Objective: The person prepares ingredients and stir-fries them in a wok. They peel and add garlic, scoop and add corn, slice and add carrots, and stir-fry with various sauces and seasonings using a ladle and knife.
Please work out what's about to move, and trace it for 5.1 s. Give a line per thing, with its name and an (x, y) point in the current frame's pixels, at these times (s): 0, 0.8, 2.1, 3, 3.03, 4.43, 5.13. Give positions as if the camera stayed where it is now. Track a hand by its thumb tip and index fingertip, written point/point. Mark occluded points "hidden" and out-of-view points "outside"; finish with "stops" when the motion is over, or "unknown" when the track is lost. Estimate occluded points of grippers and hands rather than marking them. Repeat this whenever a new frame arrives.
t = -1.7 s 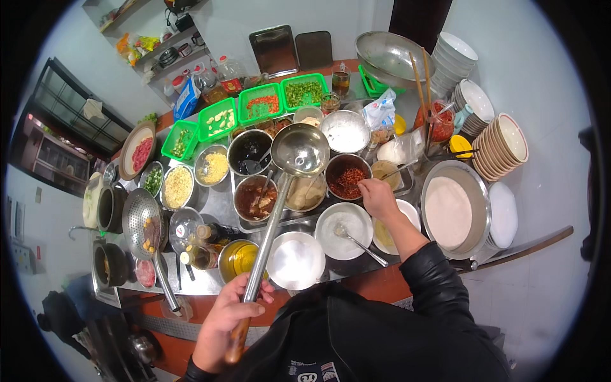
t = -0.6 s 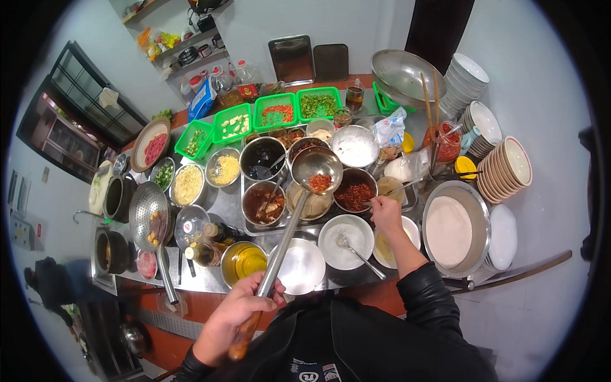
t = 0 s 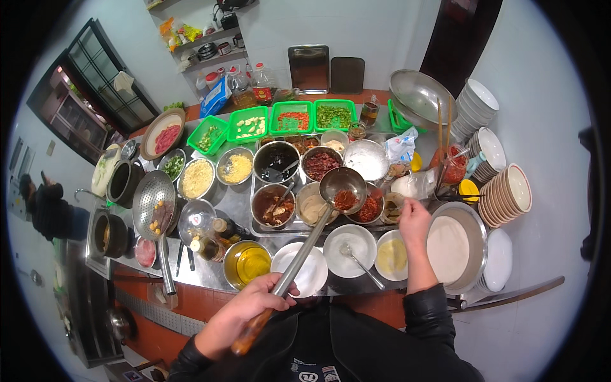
long steel ladle with wooden handle: (312, 239) (290, 235) outside outside outside hidden hidden
left hand: (284, 306)/(294, 290) (272, 294)/(279, 280) (273, 370)/(277, 369) (206, 339)/(209, 338) (203, 336)/(206, 336) (177, 255)/(171, 239) (184, 268)/(179, 265)
right hand: (405, 201)/(402, 200) (408, 207)/(403, 207) outside outside outside (182, 328)/(181, 323) (186, 322)/(190, 321)

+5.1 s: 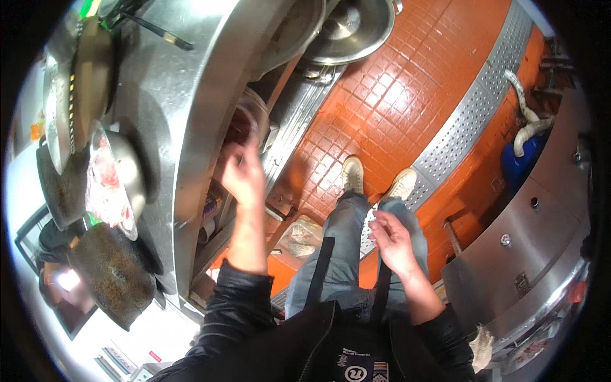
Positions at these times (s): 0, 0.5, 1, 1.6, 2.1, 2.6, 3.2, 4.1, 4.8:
clear plastic jar of dried chilies: (244, 119) (380, 192) (387, 214) (350, 185) (319, 171) hidden hidden hidden hidden
handful of dried red chilies: hidden hidden hidden (385, 178) (396, 214) hidden hidden hidden hidden
left hand: (254, 142)/(242, 152) (375, 248)/(372, 235) (392, 261)/(384, 256) (353, 226)/(347, 224) (332, 211)/(315, 207) (272, 138)/(266, 140) (396, 182)/(385, 121) unknown
right hand: (371, 224)/(371, 212) (373, 223)/(378, 220) (388, 242)/(394, 236) (378, 208)/(362, 194) (386, 254)/(375, 244) unknown

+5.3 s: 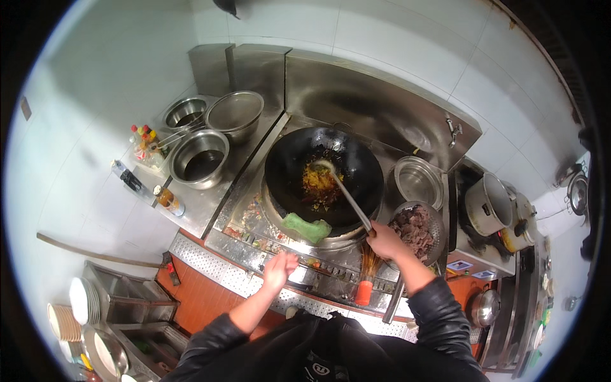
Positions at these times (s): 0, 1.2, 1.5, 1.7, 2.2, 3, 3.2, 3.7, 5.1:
long steel ladle with wooden handle: (350, 201) (362, 195) (349, 212) (356, 225) (346, 216) (349, 226) (366, 224) (345, 271) (325, 295)
black wok: (323, 178) (323, 178) (323, 178) (323, 178) (323, 178) (321, 184) (312, 207) (297, 254) (291, 259)
green cloth: (306, 227) (306, 227) (306, 227) (306, 227) (306, 227) (307, 237) (294, 275) (282, 321) (279, 325)
left hand: (281, 251)/(292, 256) (242, 334)/(240, 334) (246, 332)/(247, 333) (249, 339)/(250, 340) (253, 324)/(252, 323) (303, 231)/(303, 232) (289, 270)/(289, 269) (270, 313)/(272, 309) (341, 359)/(324, 352)
right hand: (370, 237)/(372, 219) (383, 234)/(385, 220) (376, 254)/(377, 239) (397, 268)/(395, 255) (374, 258)/(374, 241) (386, 281)/(388, 258) (399, 284)/(401, 261) (383, 308)/(373, 297) (324, 356)/(322, 366)

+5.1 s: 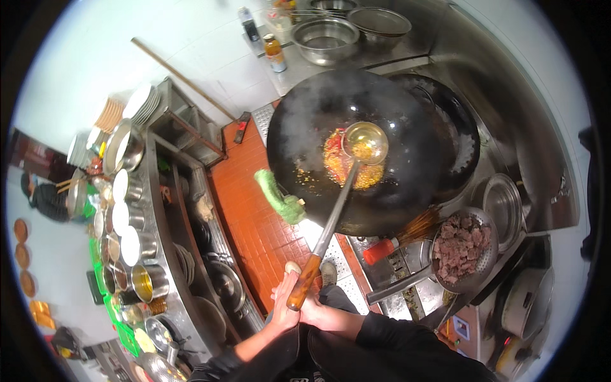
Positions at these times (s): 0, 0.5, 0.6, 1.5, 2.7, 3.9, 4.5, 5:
left hand: (299, 293)/(294, 273) (269, 321)/(266, 310) (257, 333)/(257, 323) outside outside outside outside outside
right hand: (290, 277)/(279, 283) (266, 313)/(254, 326) (256, 330)/(254, 342) outside outside outside outside outside

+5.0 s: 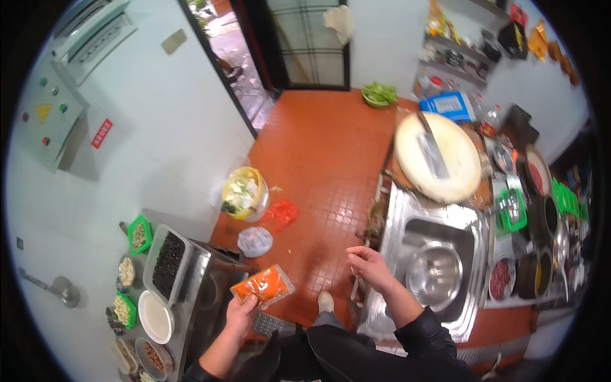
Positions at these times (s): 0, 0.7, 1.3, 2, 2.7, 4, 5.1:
plastic packet of orange seasoning: (263, 286) (305, 149) (367, 98) (414, 140) (413, 139) (419, 138) (419, 131)
cleaver with wooden handle: (432, 150) (432, 150) (426, 165) (430, 174) (420, 138) (427, 132) (450, 171)
left hand: (254, 295)/(258, 285) (295, 147)/(303, 143) (363, 92)/(366, 94) (412, 133)/(419, 130) (410, 140)/(418, 139) (411, 144)/(420, 138) (428, 138)/(435, 136)
right hand: (350, 256)/(347, 252) (409, 140)/(415, 146) (423, 129)/(420, 133) (405, 170)/(404, 176) (406, 146)/(402, 155) (412, 145)/(406, 155) (421, 183)/(428, 195)

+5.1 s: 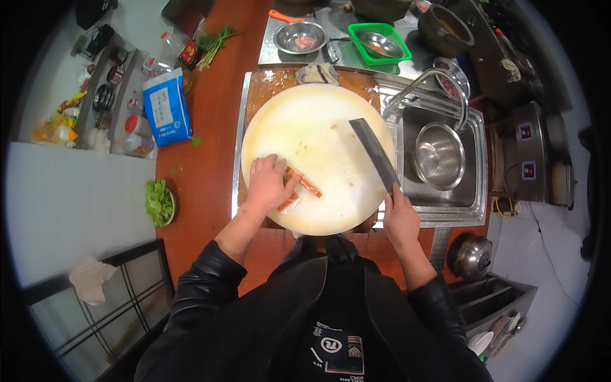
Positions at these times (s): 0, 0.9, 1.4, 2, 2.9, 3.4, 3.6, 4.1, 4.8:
cleaver with wooden handle: (376, 158) (365, 131) (365, 131) (365, 131) (365, 131) (365, 131) (365, 131) (365, 131) hidden
small steel bowl: (379, 44) (377, 44) (364, 51) (317, 136) (317, 136) (317, 136) (317, 139) (357, 174) (400, 289)
cut strip of orange seasoning: (305, 183) (305, 183) (305, 183) (308, 172) (316, 146) (312, 149) (306, 152) (342, 180) hidden
small orange seasoning block: (377, 49) (375, 51) (363, 58) (319, 138) (319, 138) (319, 138) (323, 141) (365, 175) (398, 292)
clear plastic wrapper strip: hidden hidden hidden hidden (314, 145) (312, 143) (282, 177) hidden hidden
left hand: (296, 178)/(285, 162) (295, 187)/(296, 177) (296, 188)/(294, 179) (286, 165)/(287, 168) (306, 148)/(298, 145) (298, 144)/(294, 134) (277, 171)/(276, 162) (290, 197)/(293, 190) (400, 341)/(406, 337)
right hand: (386, 199)/(395, 186) (377, 62)/(381, 58) (373, 79)/(370, 79) (327, 186)/(327, 165) (328, 155)/(342, 161) (325, 154)/(334, 155) (328, 168)/(334, 181) (376, 200)/(367, 206) (387, 306)/(383, 304)

